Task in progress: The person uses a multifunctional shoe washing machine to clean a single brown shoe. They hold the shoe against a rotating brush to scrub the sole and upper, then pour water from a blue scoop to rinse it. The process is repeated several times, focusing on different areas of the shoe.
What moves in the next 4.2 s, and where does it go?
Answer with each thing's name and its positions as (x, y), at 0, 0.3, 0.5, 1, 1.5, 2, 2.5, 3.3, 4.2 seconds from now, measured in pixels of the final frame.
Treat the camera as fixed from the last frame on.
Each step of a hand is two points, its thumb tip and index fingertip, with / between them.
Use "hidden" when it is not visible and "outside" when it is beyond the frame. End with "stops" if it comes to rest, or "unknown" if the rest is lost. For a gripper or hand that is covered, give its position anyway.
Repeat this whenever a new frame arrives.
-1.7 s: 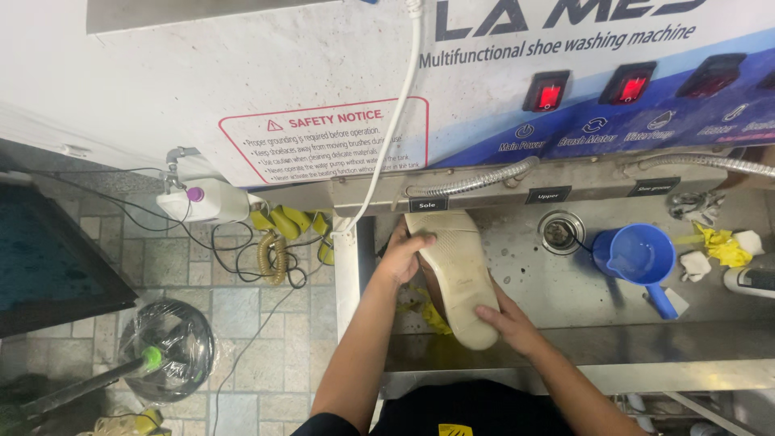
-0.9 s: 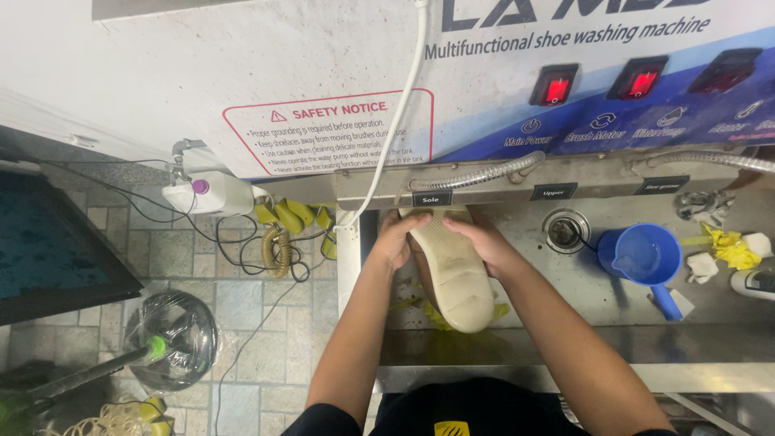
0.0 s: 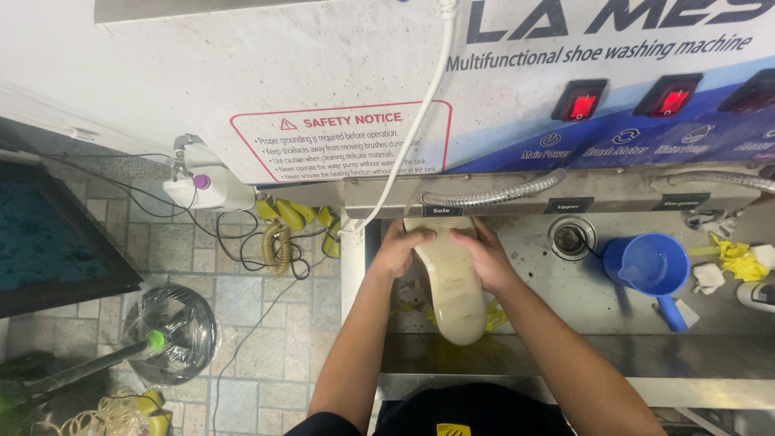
brown shoe with cream sole: (451, 272) (452, 279) (455, 283) (453, 279) (452, 275) (466, 269) (481, 301) (427, 240) (443, 245)
left hand: (432, 236)/(431, 215) (434, 253)/(427, 213) (438, 262)/(429, 217) (438, 275)/(431, 227) (434, 230)/(425, 213) (442, 311)/(416, 271) (410, 281)/(425, 259) (387, 211)/(415, 207) (435, 248)/(424, 215)
right hand: (452, 234)/(449, 215) (458, 248)/(457, 219) (461, 257)/(461, 225) (461, 267)/(463, 231) (456, 229)/(458, 208) (500, 250)/(503, 226) (559, 291)/(539, 260) (429, 238)/(437, 208) (448, 247)/(457, 217)

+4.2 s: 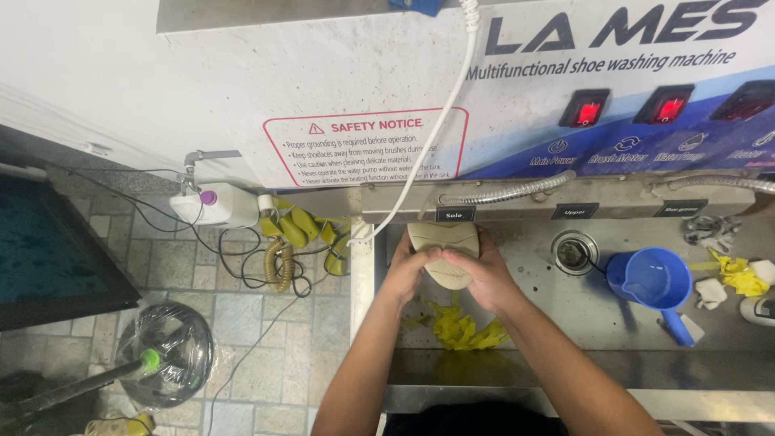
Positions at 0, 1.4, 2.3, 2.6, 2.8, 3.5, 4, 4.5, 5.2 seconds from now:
brown shoe with cream sole: (444, 249) (447, 272) (467, 261) (448, 284) (451, 297) (443, 272) (445, 289) (442, 299) (420, 273)
left hand: (437, 253)/(425, 222) (439, 279)/(413, 225) (464, 266)/(427, 219) (435, 311)/(415, 248) (436, 336)/(419, 259) (424, 261)/(413, 218) (431, 301)/(410, 239) (424, 333)/(416, 261) (374, 287)/(383, 258)
right hand: (451, 251)/(458, 223) (461, 250)/(441, 252) (473, 233)/(452, 237) (465, 268)/(454, 228) (459, 254)/(450, 232) (446, 231)/(436, 213) (450, 267)/(442, 221) (447, 303)/(459, 231) (463, 272)/(465, 229)

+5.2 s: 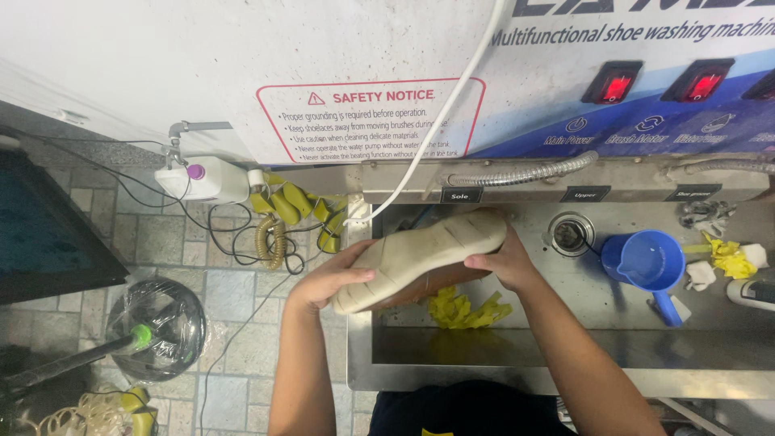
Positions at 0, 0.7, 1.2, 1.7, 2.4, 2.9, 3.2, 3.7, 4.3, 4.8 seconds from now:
brown shoe with cream sole: (421, 260) (397, 234) (397, 229) (396, 231) (394, 226) (393, 229) (429, 251) (464, 256) (464, 239) (463, 232)
left hand: (374, 276)/(382, 245) (357, 250)/(332, 226) (363, 237)/(337, 223) (362, 248)/(332, 221) (359, 237)/(324, 214) (358, 260)/(319, 211) (389, 304)/(341, 220) (384, 206)/(418, 193) (380, 187)/(409, 175) (378, 188)/(398, 174)
right hand: (467, 260)/(469, 216) (436, 224)/(437, 203) (436, 214)/(435, 203) (433, 221)/(435, 204) (433, 215)/(436, 198) (434, 237)/(441, 204) (511, 242)/(489, 223) (518, 274)/(490, 271) (516, 257)/(489, 243) (510, 239)/(505, 217)

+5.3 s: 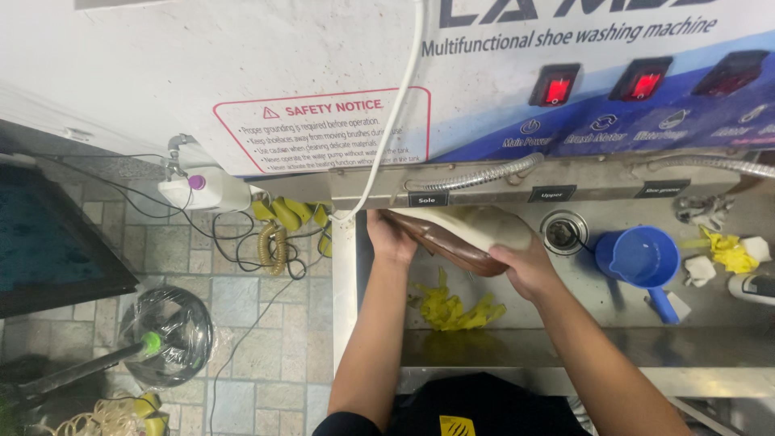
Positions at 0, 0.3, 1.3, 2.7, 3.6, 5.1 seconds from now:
brown shoe with cream sole: (459, 237) (451, 236) (469, 252) (643, 290) (597, 286) (700, 264)
blue plastic water scoop: (639, 258) (639, 258) (639, 258) (639, 258) (671, 269) outside
left hand: (370, 196)/(394, 181) (364, 197)/(385, 182) (419, 249)/(403, 223) (607, 340)/(574, 254) (576, 332)/(544, 271) (667, 304)/(642, 231)
right hand: (492, 249)/(493, 220) (488, 244)/(488, 213) (521, 298)/(534, 249) (685, 310)/(688, 270) (689, 292)/(690, 311) outside

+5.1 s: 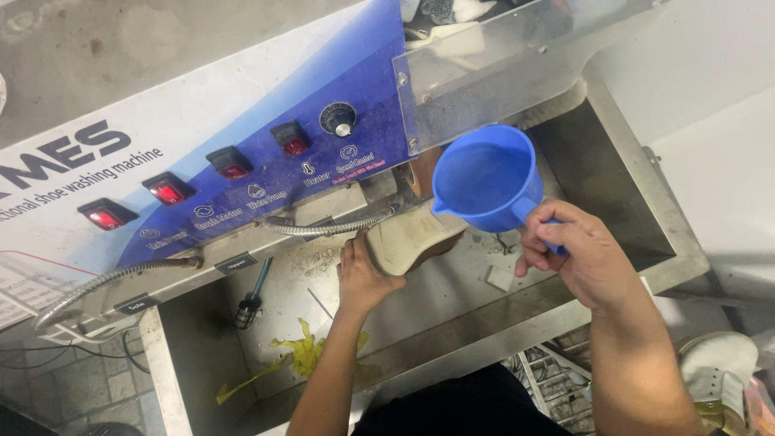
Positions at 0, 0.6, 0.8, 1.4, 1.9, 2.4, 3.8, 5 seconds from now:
blue plastic water scoop: (488, 179) (488, 179) (487, 176) (486, 179) (483, 180) (478, 183) (469, 193) (484, 196)
left hand: (400, 280)/(362, 228) (402, 277)/(359, 228) (401, 277)/(360, 226) (394, 270)/(349, 229) (396, 273)/(352, 228) (399, 273)/(353, 226) (400, 273)/(356, 223) (398, 290)/(353, 251)
right hand: (544, 228)/(537, 235) (532, 236)/(533, 230) (528, 234)/(529, 228) (527, 237)/(529, 233) (523, 238)/(524, 234) (509, 248)/(519, 240) (500, 240)/(508, 235) (521, 232)/(517, 225)

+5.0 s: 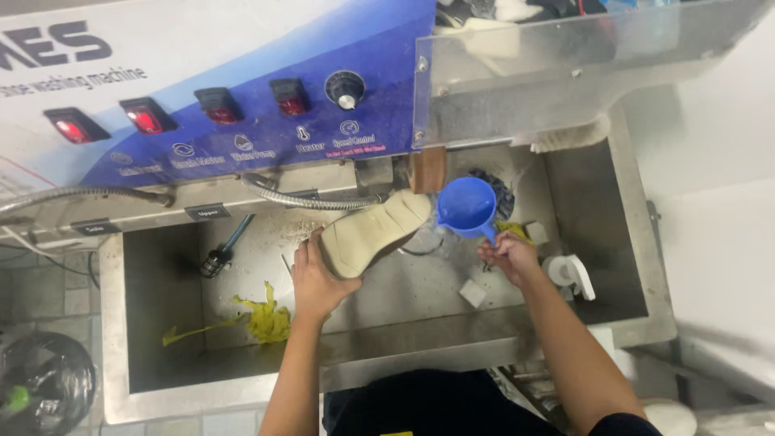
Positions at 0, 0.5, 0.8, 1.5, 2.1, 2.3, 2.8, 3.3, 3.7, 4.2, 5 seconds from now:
brown shoe with cream sole: (375, 234) (408, 246) (412, 236) (446, 212) (436, 198) (437, 202) (428, 205) (428, 205) (424, 207) (429, 200) (415, 210)
blue plastic water scoop: (466, 207) (504, 229) (481, 163) stops
left hand: (355, 281)/(318, 232) (374, 284)/(353, 219) (375, 275)/(352, 212) (403, 255)/(386, 199) (390, 217)/(366, 201) (390, 223)/(363, 202) (380, 219)/(360, 207) (375, 221)/(360, 207) (371, 218)/(367, 209) (376, 212)/(375, 208) (362, 209)/(363, 212)
right hand: (499, 250)/(497, 242) (510, 268)/(514, 259) (485, 232)/(481, 217) (493, 209)/(493, 171) (476, 189)/(481, 171) (479, 196)/(486, 170) (469, 189)/(473, 177) (471, 186)/(475, 173) (468, 182)/(473, 173) (472, 181)/(481, 173) (457, 195)/(466, 180)

